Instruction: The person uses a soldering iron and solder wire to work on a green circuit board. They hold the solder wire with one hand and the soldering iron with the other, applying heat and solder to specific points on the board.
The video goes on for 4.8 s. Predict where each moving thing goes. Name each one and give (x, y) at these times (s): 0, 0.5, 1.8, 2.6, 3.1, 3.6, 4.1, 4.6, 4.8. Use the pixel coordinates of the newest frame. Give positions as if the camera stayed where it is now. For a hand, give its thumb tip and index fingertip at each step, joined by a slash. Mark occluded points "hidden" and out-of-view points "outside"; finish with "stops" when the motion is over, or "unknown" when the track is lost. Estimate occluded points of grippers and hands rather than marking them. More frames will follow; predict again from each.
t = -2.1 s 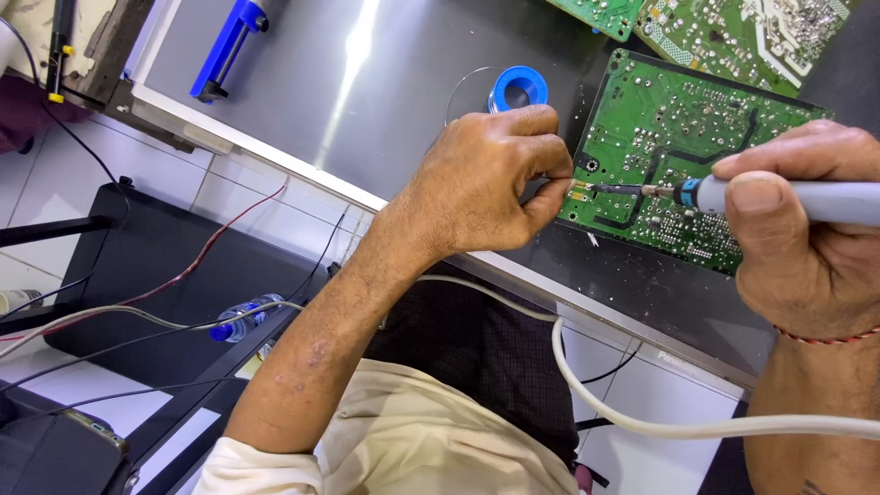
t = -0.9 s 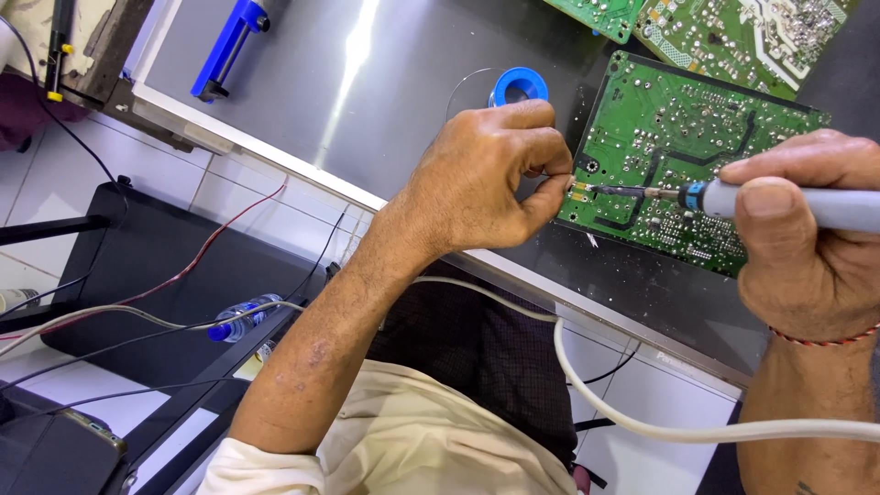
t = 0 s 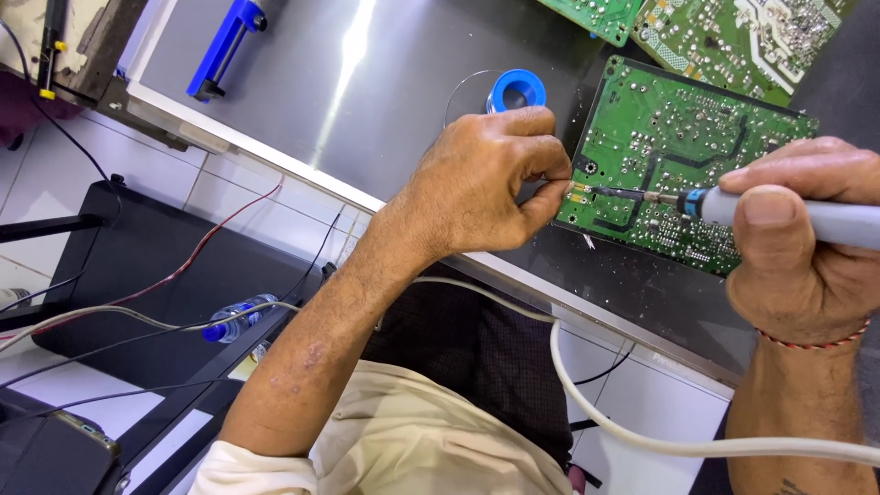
grey soldering iron with blue collar: (718, 205) (790, 191) (720, 214) (721, 222) (713, 221) (711, 219) (713, 222) stops
thin silver solder wire: (565, 182) (571, 161) (566, 189) stops
left hand: (560, 181)/(556, 186) (557, 165)/(557, 172) (559, 192)/(552, 192) (560, 193)/(551, 193) (559, 191)/(550, 194) (563, 192)/(553, 193) stops
right hand: (765, 190)/(738, 186) outside/(822, 176) (789, 200)/(748, 201) (786, 219)/(743, 207) (769, 217)/(734, 203) (771, 213)/(734, 202) (768, 214)/(736, 204) (772, 223)/(737, 211) (775, 219)/(737, 214)

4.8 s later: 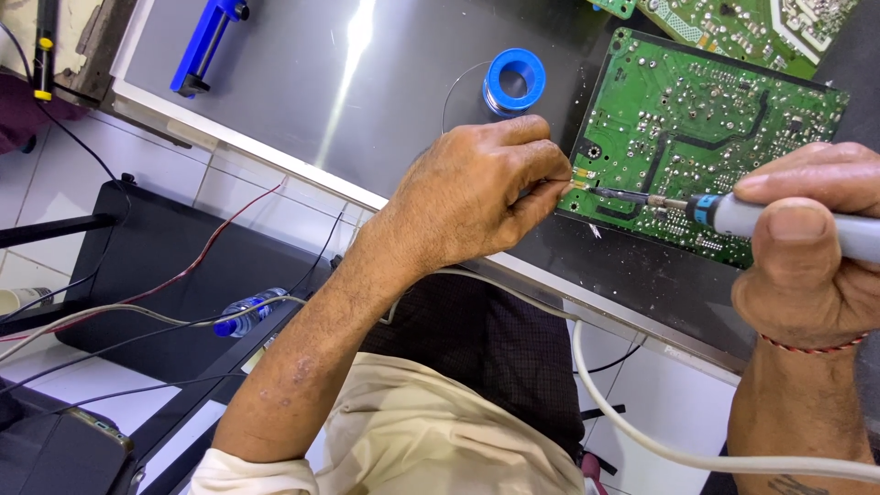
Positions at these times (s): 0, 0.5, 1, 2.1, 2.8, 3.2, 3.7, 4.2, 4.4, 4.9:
grey soldering iron with blue collar: (729, 213) (726, 209) (728, 208) (728, 207) (732, 210) (732, 209) (734, 209) (732, 207) (733, 210) (848, 169)
thin silver solder wire: (565, 180) (572, 184) (572, 182) (576, 184) (577, 186) (579, 186) (579, 186) (576, 177) (579, 178) (574, 141)
left hand: (566, 188)/(557, 182) (569, 187)/(560, 181) (572, 186)/(561, 181) (575, 187)/(568, 180) (574, 191)/(567, 180) (576, 188)/(570, 180) (576, 188)/(570, 180) (569, 178)/(570, 174) (573, 176)/(571, 173) (556, 145)/(552, 148)
right hand: (795, 205)/(754, 199) (788, 200)/(750, 190) (796, 195)/(758, 190) (795, 200)/(756, 190) (798, 201)/(759, 194) (801, 200)/(762, 194) (805, 199)/(762, 194) (802, 202)/(761, 192) (800, 200)/(766, 193) outside/(877, 148)

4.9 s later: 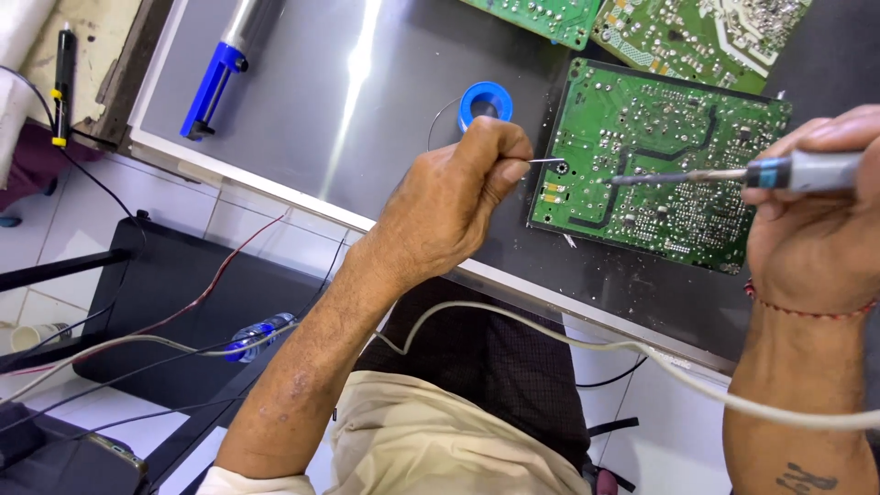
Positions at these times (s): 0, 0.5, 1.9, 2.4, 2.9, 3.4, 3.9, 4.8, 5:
grey soldering iron with blue collar: (789, 172) (745, 183) (724, 191) (734, 191) (757, 183) (739, 186) (733, 190) stops
thin silver solder wire: (533, 161) (566, 167) (569, 174) (568, 169) (574, 175) (575, 174) (578, 180) stops
left hand: (517, 165)/(515, 168) (565, 160)/(560, 154) (560, 160)/(554, 167) (557, 153)/(558, 156) (570, 163)/(558, 162) (566, 157)/(558, 168) (574, 166)/(565, 170) (552, 161)/(566, 173) (553, 168)/(564, 175)
right hand: outside/(814, 152) (828, 154)/(780, 170) (793, 172)/(759, 178) (811, 177)/(769, 179) (853, 150)/(795, 167) (814, 156)/(772, 169) (804, 161)/(775, 176) (802, 161)/(769, 174) (804, 160)/(767, 175)

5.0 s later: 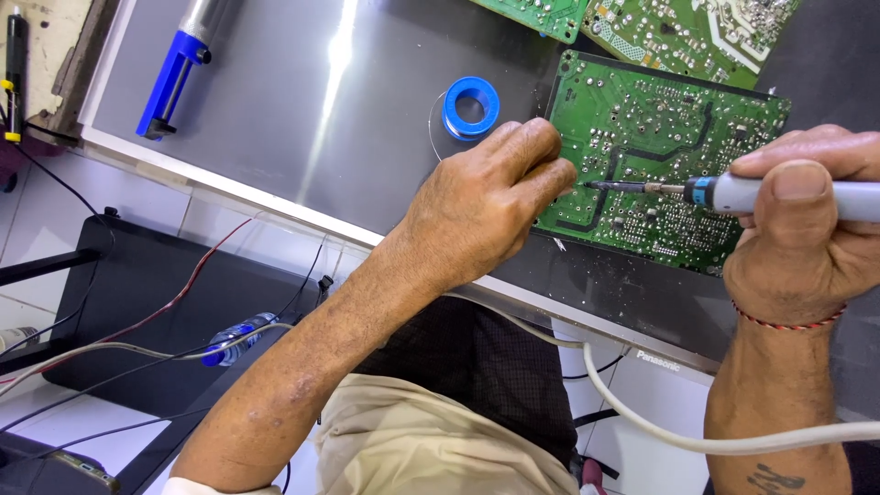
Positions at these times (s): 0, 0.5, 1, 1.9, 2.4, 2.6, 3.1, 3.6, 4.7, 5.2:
left hand: (542, 171)/(554, 178) (547, 170)/(553, 177) (563, 168)/(556, 164) (555, 179)/(546, 190) (556, 179)/(548, 189) (549, 178)/(546, 186) (553, 178)/(546, 188) (548, 180)/(551, 186) (541, 185)/(544, 197) (541, 187)/(546, 195)
right hand: (801, 165)/(761, 178) (809, 168)/(768, 180) (827, 169)/(773, 185) (807, 169)/(758, 183) (808, 170)/(761, 182) (803, 169)/(758, 182) (805, 170)/(757, 183) (814, 171)/(763, 185) (801, 180)/(755, 192) (795, 176)/(753, 188)

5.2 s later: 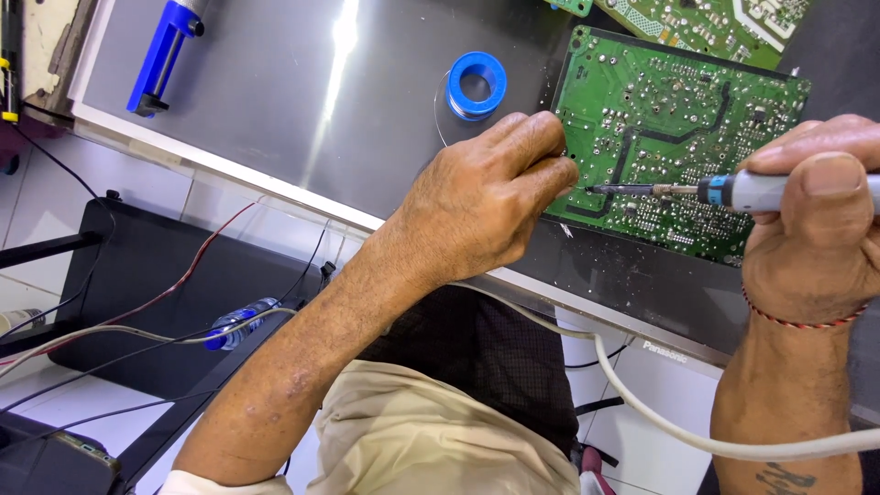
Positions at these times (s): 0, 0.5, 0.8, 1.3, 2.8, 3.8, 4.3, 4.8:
grey soldering iron with blue collar: (738, 191) (741, 191) (741, 190) (739, 190) (744, 190) (740, 189) (744, 189) (771, 186)
thin silver solder wire: (576, 186) (578, 186) (576, 186) (580, 186) (582, 186) (579, 183) (577, 162) (566, 161)
left hand: (549, 170)/(554, 178) (538, 168)/(554, 178) (542, 170)/(557, 177) (530, 176)/(559, 179) (538, 174)/(562, 176) (548, 165)/(564, 169) (546, 151)/(569, 152) (554, 152)/(558, 151)
right hand: (822, 160)/(774, 174) (828, 164)/(774, 175) (824, 161)/(773, 175) (828, 157)/(776, 176) (833, 161)/(779, 175) (828, 156)/(779, 173) (836, 159)/(776, 175) (861, 149)/(804, 176)

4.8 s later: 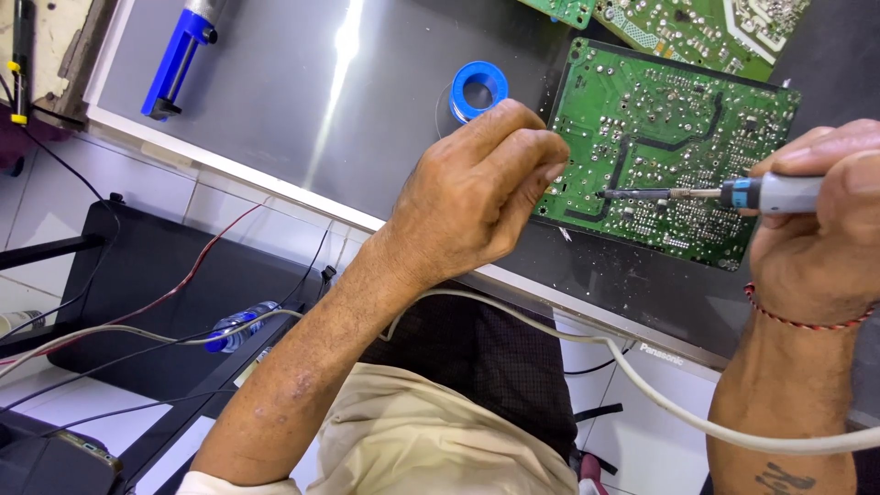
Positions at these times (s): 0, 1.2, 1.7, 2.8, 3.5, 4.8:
grey soldering iron with blue collar: (763, 193) (721, 202) (719, 203) (758, 198) (751, 200) (744, 198)
thin silver solder wire: (565, 166) (554, 207) (557, 207) (559, 210) (576, 205) (579, 205)
left hand: (553, 158)/(557, 156) (548, 203)/(542, 198) (550, 199)/(541, 202) (554, 202)/(552, 198) (574, 191)/(565, 191) (565, 191)/(566, 200)
right hand: (847, 158)/(794, 183) (798, 169)/(766, 180) (793, 170)/(761, 181) (839, 164)/(790, 179) (848, 163)/(794, 185) (833, 162)/(784, 180)

